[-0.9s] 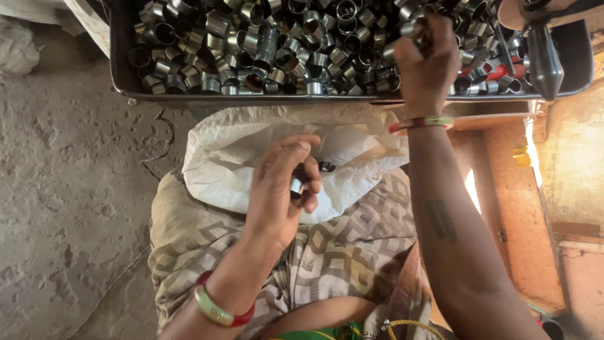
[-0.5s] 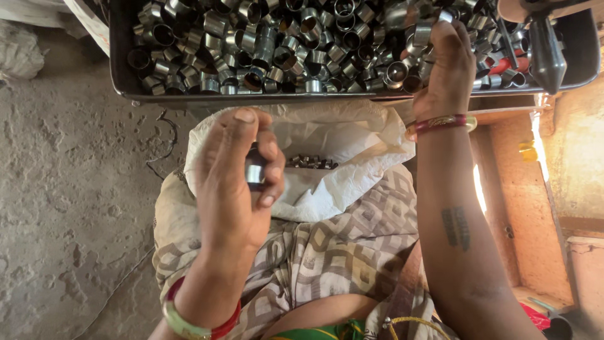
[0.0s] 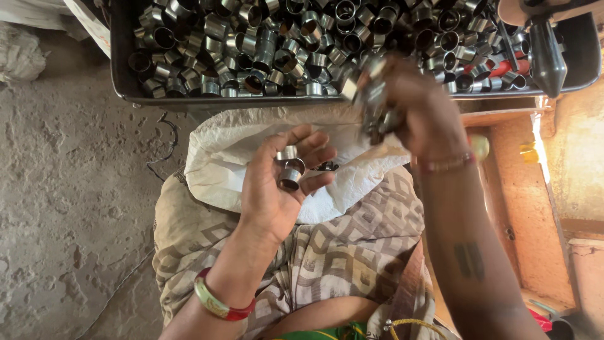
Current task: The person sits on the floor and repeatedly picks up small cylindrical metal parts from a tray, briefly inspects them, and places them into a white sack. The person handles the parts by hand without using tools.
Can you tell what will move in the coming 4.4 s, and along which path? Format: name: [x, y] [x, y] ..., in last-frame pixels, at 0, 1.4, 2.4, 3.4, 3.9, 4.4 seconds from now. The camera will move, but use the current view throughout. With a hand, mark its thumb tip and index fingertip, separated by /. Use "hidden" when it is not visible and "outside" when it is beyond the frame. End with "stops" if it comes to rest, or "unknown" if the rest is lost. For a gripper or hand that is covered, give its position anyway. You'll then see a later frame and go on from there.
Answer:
small bunch of metal rings: [290, 168] [299, 179] [328, 201] [340, 203] [335, 203] [319, 188]
handful of shiny metal rings: [370, 98] [344, 177] [339, 176] [393, 159] [387, 162] [393, 174]
left hand: [281, 134]/[306, 129] [305, 162]/[312, 144] [318, 170]/[337, 172] [320, 184]/[338, 179] [325, 202]/[335, 178] [305, 188]/[315, 165]
right hand: [375, 91]/[372, 80] [366, 146]/[345, 151] [349, 172]/[337, 169] [399, 140]/[393, 155] [396, 145]/[389, 162] [406, 146]/[402, 171]

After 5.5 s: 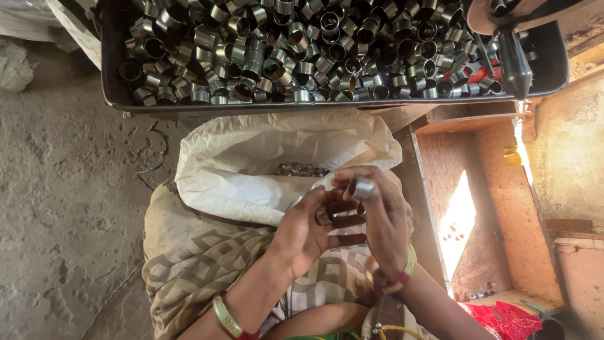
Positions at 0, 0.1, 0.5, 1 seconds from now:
small bunch of metal rings: [326, 214] [323, 214] [327, 220] [337, 196]
handful of shiny metal rings: [361, 190] [350, 198] [348, 201] [361, 193]
left hand: [322, 187]/[348, 195] [315, 186]/[340, 197] [320, 191]/[338, 196] [331, 200]/[335, 188]
right hand: [367, 180]/[347, 188] [358, 193]/[342, 187] [336, 216]/[339, 193] [354, 206]/[350, 189]

